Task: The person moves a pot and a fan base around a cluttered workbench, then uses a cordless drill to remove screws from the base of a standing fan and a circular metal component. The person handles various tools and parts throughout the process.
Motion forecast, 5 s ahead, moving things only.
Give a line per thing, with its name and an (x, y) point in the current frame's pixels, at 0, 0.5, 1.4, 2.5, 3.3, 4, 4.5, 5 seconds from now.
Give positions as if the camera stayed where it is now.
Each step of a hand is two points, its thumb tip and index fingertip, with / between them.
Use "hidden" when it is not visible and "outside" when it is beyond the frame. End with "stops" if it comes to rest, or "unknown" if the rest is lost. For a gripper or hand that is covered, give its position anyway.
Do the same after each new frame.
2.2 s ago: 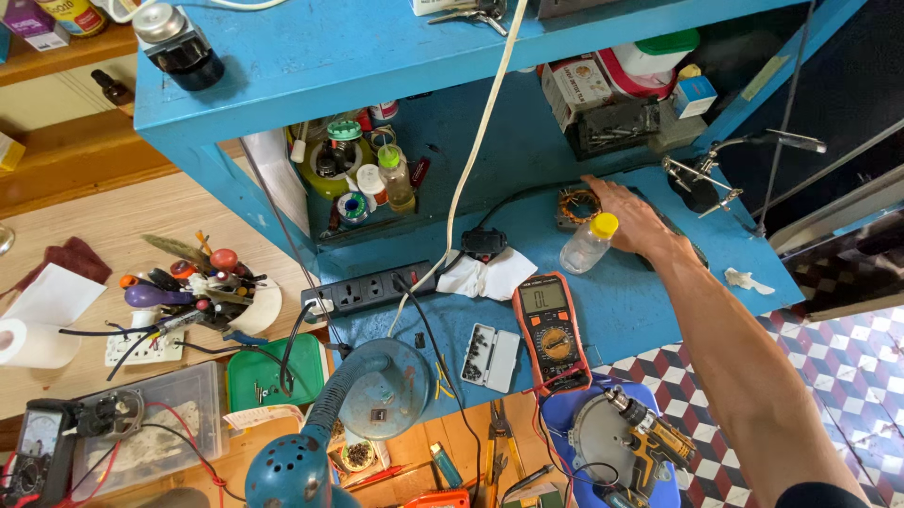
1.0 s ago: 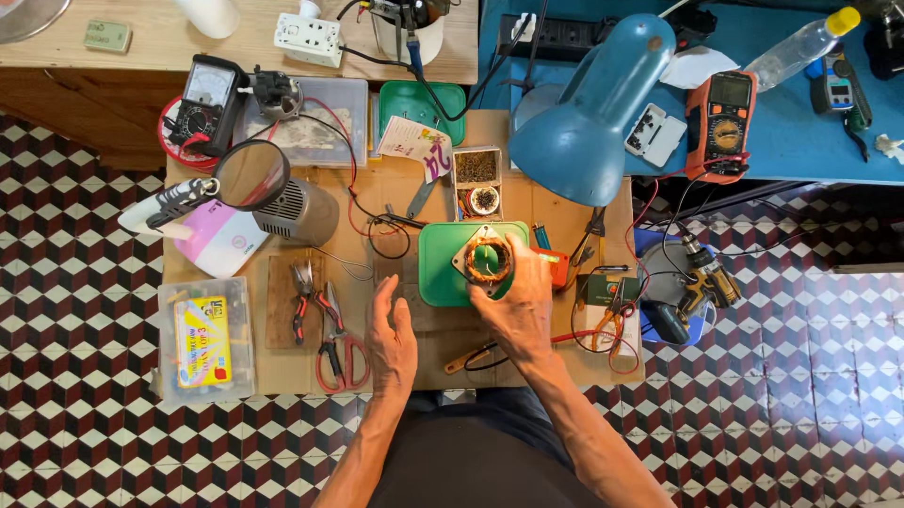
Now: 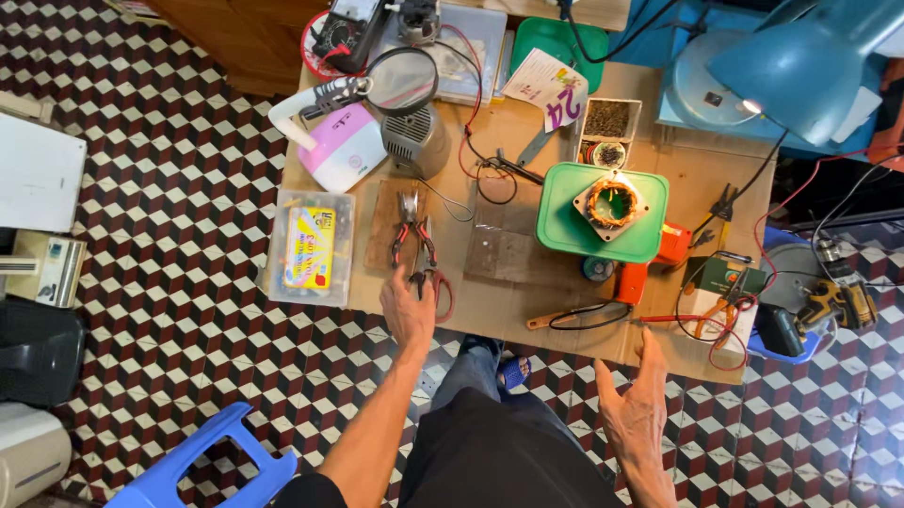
red and black pliers: (411, 230) (451, 229) (442, 137) stops
left hand: (433, 282)/(407, 266) (455, 256)/(445, 235) (441, 309)/(426, 287) outside outside outside outside outside
right hand: (598, 365)/(651, 329) (597, 442)/(635, 408) (535, 438)/(555, 410) outside outside outside outside outside

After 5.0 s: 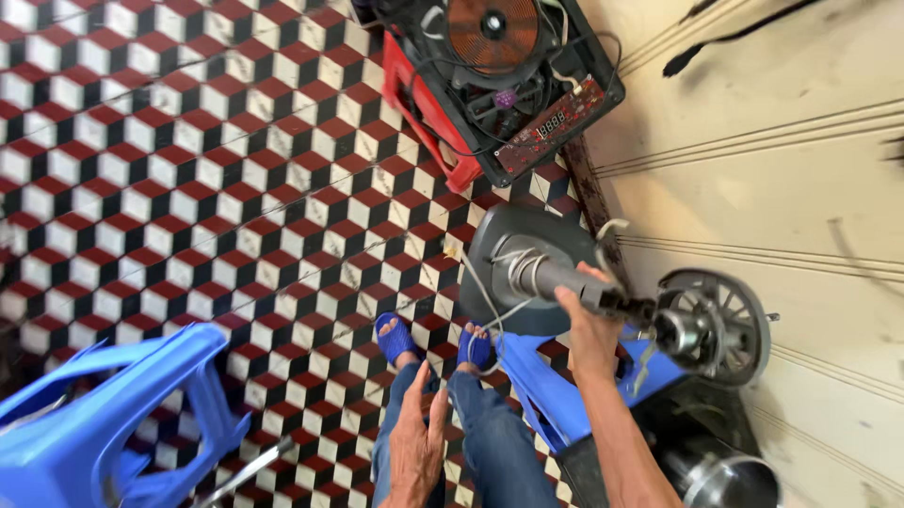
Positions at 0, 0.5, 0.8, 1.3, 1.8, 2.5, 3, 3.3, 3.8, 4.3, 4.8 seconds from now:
grey standing fan body with base: (579, 289) (328, 365) (80, 485) outside outside outside outside outside outside outside outside
left hand: (438, 392)/(416, 363) outside unknown
right hand: (560, 293)/(580, 269) outside unknown

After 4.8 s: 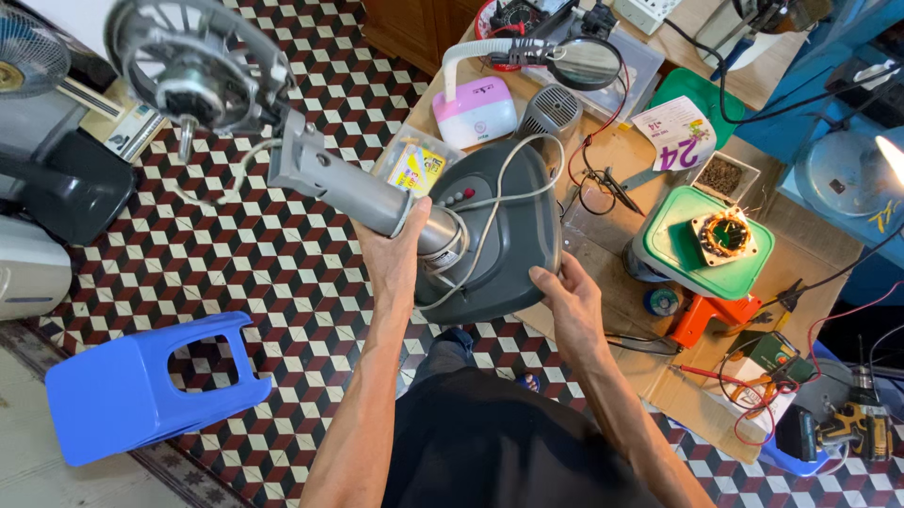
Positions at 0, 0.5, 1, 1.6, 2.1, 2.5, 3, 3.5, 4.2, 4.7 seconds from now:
grey standing fan body with base: (407, 222) (441, 217) (465, 207) (465, 198) (467, 188) (480, 200) (508, 194) (517, 182) (570, 176) (651, 195)
left hand: (425, 206)/(366, 190) (408, 188)/(410, 193) (435, 178)/(438, 183) (435, 169)/(439, 176) (438, 162)/(444, 171) (448, 179)/(456, 184) (462, 168)/(467, 177) (479, 149)/(489, 163) (584, 207)/(572, 177) (627, 202)/(611, 185)
right hand: (536, 272)/(536, 250) (517, 268)/(541, 234) (509, 257)/(535, 236) (508, 248)/(536, 227) (510, 246)/(543, 217) (502, 258)/(540, 219) (522, 248)/(572, 209) (540, 240)/(578, 199) (604, 260)/(616, 230) (851, 457)/(848, 455)

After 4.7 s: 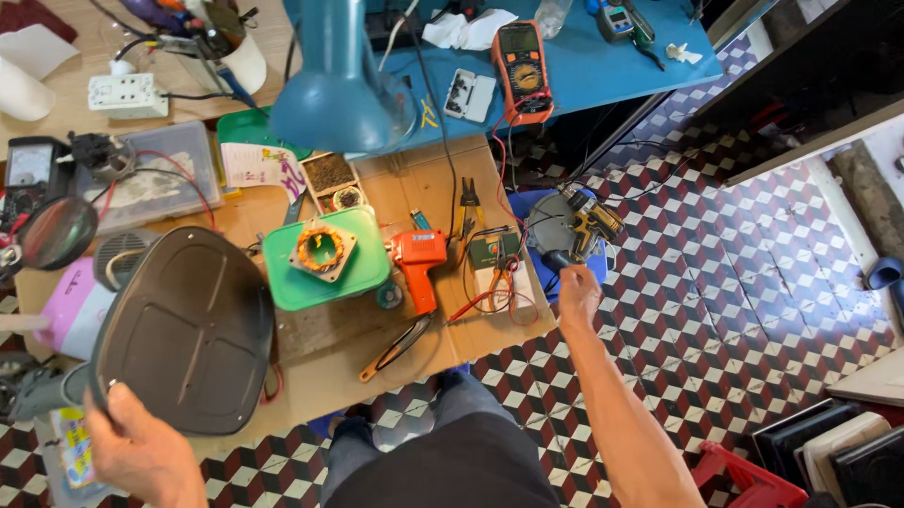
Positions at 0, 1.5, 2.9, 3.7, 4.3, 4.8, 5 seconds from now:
grey standing fan body with base: (155, 341) (66, 414) (80, 432) (44, 461) stops
yellow and black cordless drill: (588, 226) (333, 398) (293, 441) (197, 412) stops
left hand: (116, 393)/(100, 384) (47, 471)/(4, 460) (10, 385)/(5, 369) (1, 414)/outside (1, 413)/outside (6, 409)/outside (12, 406)/outside
right hand: (562, 271)/(563, 267) (311, 432)/(312, 419) (266, 469)/(266, 448) (152, 444)/(157, 421) stops

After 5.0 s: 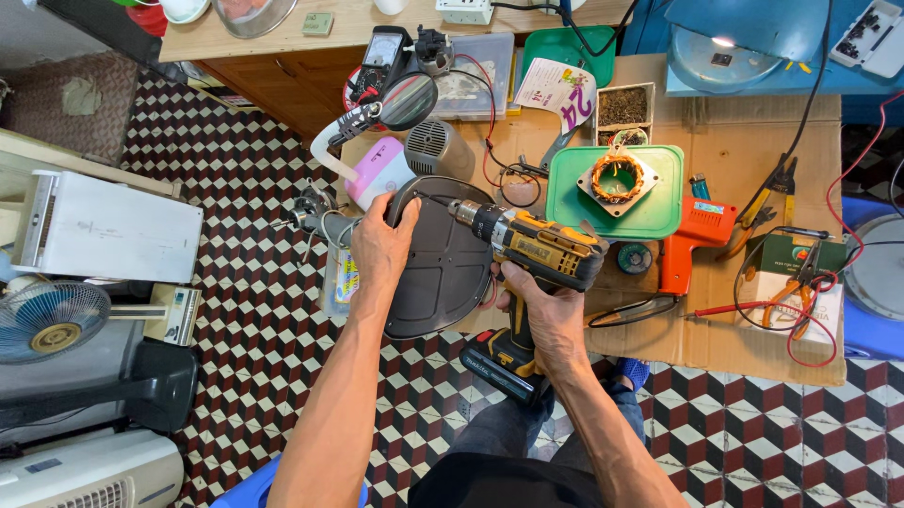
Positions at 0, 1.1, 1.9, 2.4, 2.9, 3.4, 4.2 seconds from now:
yellow and black cordless drill: (540, 264) (535, 262) (535, 260) (535, 260) (537, 261) (542, 245) (553, 238)
left hand: (417, 201)/(400, 197) (414, 198)/(398, 197) (415, 199)/(399, 198) (415, 200)/(400, 200) (418, 201)/(399, 204) (420, 205)/(399, 206) (419, 208)/(420, 179)
right hand: (507, 269)/(509, 253) (502, 268)/(507, 256) (504, 267)/(507, 255) (504, 269)/(508, 257) (506, 269)/(509, 257) (509, 255)/(512, 248) (522, 248)/(526, 243)

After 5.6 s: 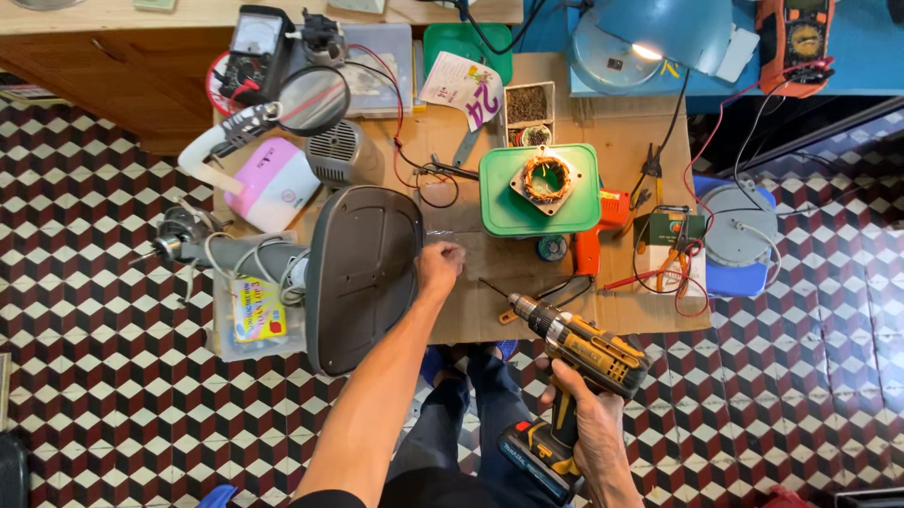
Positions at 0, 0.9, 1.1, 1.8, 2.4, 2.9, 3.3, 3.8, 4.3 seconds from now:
grey standing fan body with base: (318, 271) (323, 248) (323, 249) (321, 248) (321, 250) (319, 251) (322, 249) stops
yellow and black cordless drill: (582, 360) (485, 369) (482, 372) stops
left hand: (460, 249)/(459, 249) (340, 342)/(302, 313) (337, 342)/(300, 311) (333, 343)/(302, 312) (334, 344)/(303, 312) (334, 345)/(301, 313) (336, 343)/(301, 311) (331, 345)/(305, 318) (331, 344)/(327, 327)
right hand: (557, 364)/(559, 347) (465, 385)/(457, 373) (458, 390)/(453, 374) (449, 393)/(445, 380) (450, 394)/(446, 379) (448, 394)/(443, 379) (451, 391)/(449, 381) stops

